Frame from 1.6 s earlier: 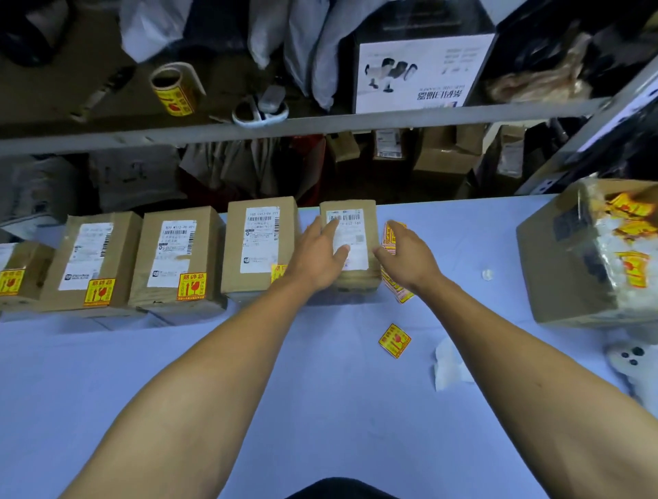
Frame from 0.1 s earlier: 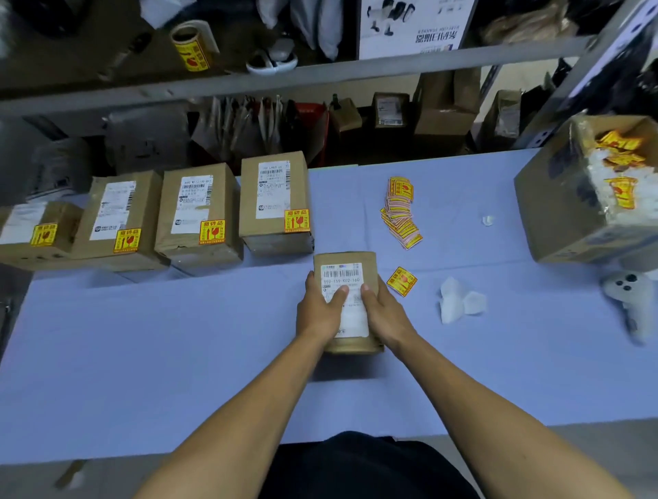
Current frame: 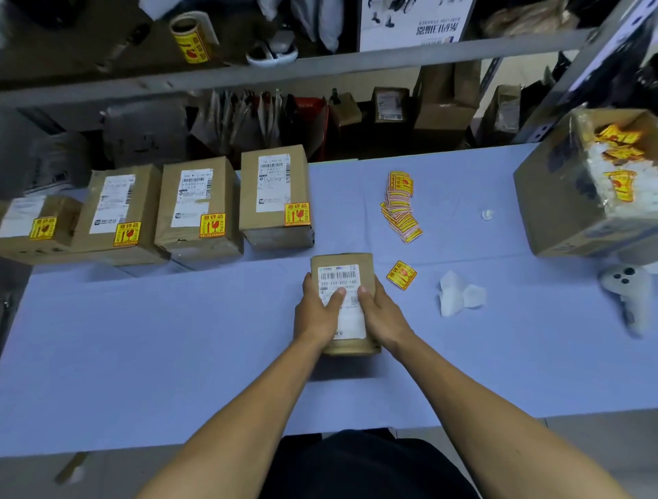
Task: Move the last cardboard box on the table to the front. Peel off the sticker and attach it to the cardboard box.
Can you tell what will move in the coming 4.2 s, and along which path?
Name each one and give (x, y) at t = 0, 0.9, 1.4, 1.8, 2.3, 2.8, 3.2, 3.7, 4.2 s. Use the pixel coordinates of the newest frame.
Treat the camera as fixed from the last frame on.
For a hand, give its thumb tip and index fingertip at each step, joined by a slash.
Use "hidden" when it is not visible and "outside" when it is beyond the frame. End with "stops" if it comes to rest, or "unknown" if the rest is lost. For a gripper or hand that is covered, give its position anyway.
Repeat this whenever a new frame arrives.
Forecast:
yellow and red fragile sticker: (401, 183) (401, 183) (401, 183) (396, 188) (396, 193) (375, 245) (364, 265) (348, 267) (343, 270)
left hand: (339, 286)/(317, 272) (366, 277)/(357, 244) (365, 277)/(357, 249) (365, 278)/(356, 251) (363, 278)/(355, 251) (350, 254)/(348, 246) (351, 263)/(352, 266) (333, 265)/(335, 264) (335, 270)/(340, 271)
right hand: (360, 284)/(364, 272) (396, 261)/(398, 247) (400, 209)/(404, 191) (396, 205)/(400, 193) (405, 198)/(403, 202) (385, 242)/(383, 239) (373, 261)/(370, 255) (365, 269)/(359, 269) (350, 274)/(348, 273)

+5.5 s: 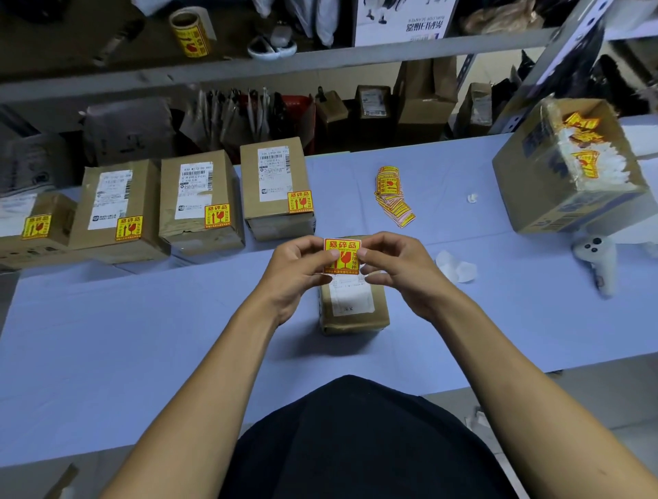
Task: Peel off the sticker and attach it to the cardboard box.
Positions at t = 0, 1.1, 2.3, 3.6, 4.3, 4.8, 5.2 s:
yellow and red fragile sticker: (342, 256) (338, 242) (345, 253) (363, 258) (348, 268) (365, 269) (357, 272)
left hand: (336, 252)/(338, 251) (343, 253)/(342, 241) (342, 253)/(346, 247) (343, 255)/(352, 255) (338, 271)/(345, 268) (351, 281)/(356, 286) (347, 281)/(353, 286)
right hand: (356, 251)/(358, 251) (351, 248)/(348, 253) (352, 252)/(344, 259) (428, 304)/(433, 292) (364, 272)/(359, 272) (365, 280)/(362, 281) (362, 281)/(358, 283)

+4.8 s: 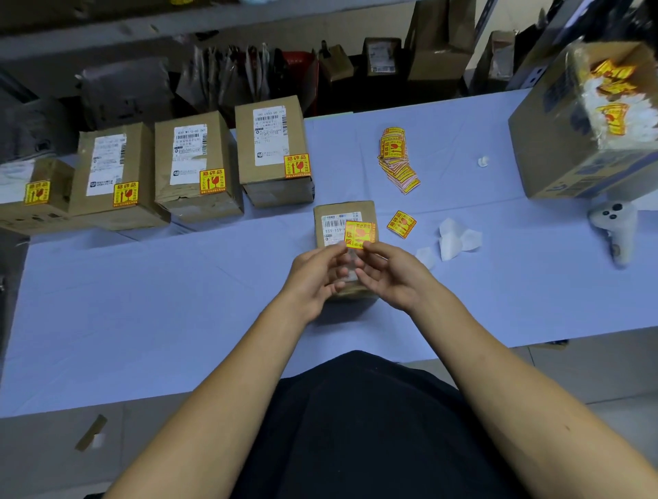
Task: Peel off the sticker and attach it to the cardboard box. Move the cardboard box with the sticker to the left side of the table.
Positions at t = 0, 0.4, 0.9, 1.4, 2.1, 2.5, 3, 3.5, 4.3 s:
yellow and red fragile sticker: (360, 235) (352, 237) (351, 254) (367, 272) (372, 278) stops
left hand: (345, 246)/(351, 251) (341, 247)/(346, 251) (336, 252)/(335, 257) (358, 266)/(356, 264) (360, 271)/(361, 271) (358, 269)/(359, 272) (347, 263)/(324, 237) (334, 258)/(320, 248) (335, 231)/(333, 225)
right hand: (360, 245)/(357, 247) (356, 247)/(353, 249) (360, 254)/(360, 254) (378, 265)/(377, 268) (378, 276)/(388, 275) (378, 277)/(391, 279) (366, 261)/(380, 254) (373, 261)/(368, 260) (362, 228)/(358, 224)

